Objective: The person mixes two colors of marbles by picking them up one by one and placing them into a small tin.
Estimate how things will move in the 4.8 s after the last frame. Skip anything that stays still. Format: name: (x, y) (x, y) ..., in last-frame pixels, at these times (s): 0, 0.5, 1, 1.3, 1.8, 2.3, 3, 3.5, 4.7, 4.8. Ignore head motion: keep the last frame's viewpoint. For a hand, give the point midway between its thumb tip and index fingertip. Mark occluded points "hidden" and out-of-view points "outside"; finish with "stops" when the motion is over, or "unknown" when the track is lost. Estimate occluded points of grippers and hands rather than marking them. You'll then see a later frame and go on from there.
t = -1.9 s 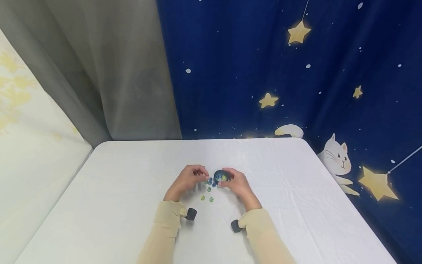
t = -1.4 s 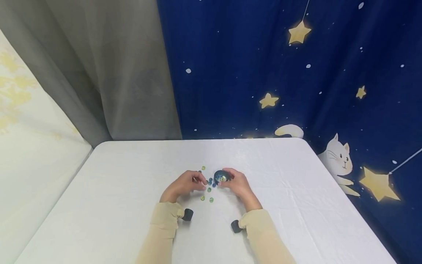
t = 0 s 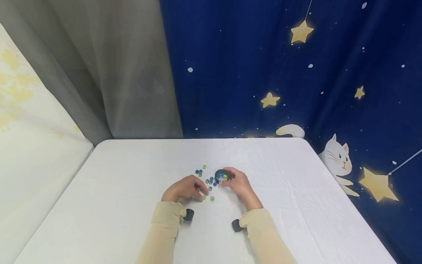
yellow-green glass marble: (204, 197) (204, 195) (204, 191) (205, 185) (207, 178) (210, 171) (215, 167) (218, 168) hidden hidden
left hand: (200, 198) (200, 195) (201, 190) (202, 185) (204, 178) (207, 170) (212, 167) (214, 167) (210, 192) (210, 193)

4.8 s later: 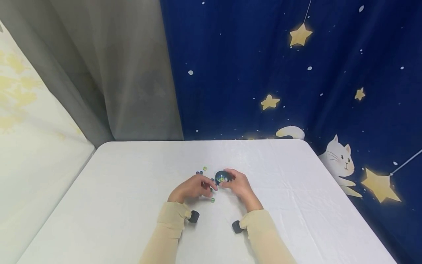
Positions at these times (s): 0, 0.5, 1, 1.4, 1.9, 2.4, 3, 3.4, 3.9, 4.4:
green glass marble: (213, 200) (213, 200) (213, 200) (212, 196) (211, 187) (211, 179) (213, 170) (216, 170) stops
left hand: (210, 194) (209, 198) (208, 200) (207, 197) (207, 188) (207, 180) (209, 170) (213, 170) stops

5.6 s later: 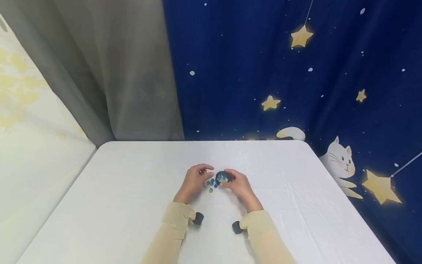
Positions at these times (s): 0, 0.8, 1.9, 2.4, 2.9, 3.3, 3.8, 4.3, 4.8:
teal glass marble: (208, 183) (208, 183) (208, 183) (207, 182) (208, 180) (207, 177) (208, 172) (213, 169) (217, 168)
left hand: (209, 172) (206, 177) (205, 183) (203, 182) (204, 181) (203, 177) (205, 172) (209, 169) (213, 168)

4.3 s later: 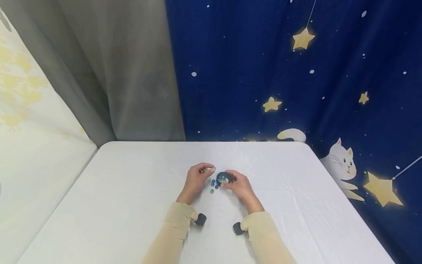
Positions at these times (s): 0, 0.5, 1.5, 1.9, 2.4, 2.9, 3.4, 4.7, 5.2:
left hand: (210, 169) (214, 168) (213, 170) (210, 175) (209, 180) (209, 182) (208, 183) (208, 182) (208, 178)

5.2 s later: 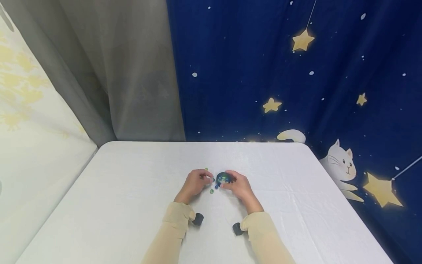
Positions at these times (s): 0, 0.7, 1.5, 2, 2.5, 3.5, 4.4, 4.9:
blue glass marble: (212, 178) (215, 174) (215, 168) (216, 169) hidden hidden hidden hidden
left hand: (208, 179) (210, 174) (211, 168) (212, 169) (214, 170) (207, 177) (200, 190) (199, 191)

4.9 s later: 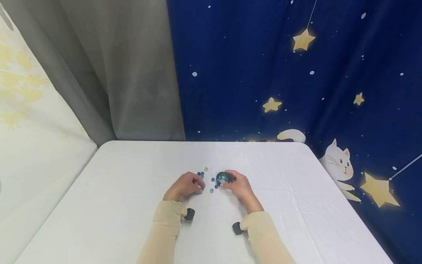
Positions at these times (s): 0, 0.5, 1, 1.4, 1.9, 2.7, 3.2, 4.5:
dark blue glass marble: (203, 188) (203, 186) (205, 179) (207, 175) (212, 173) (216, 169) hidden hidden
left hand: (199, 189) (199, 186) (201, 181) (204, 176) (209, 174) (212, 169) (215, 170) (211, 174)

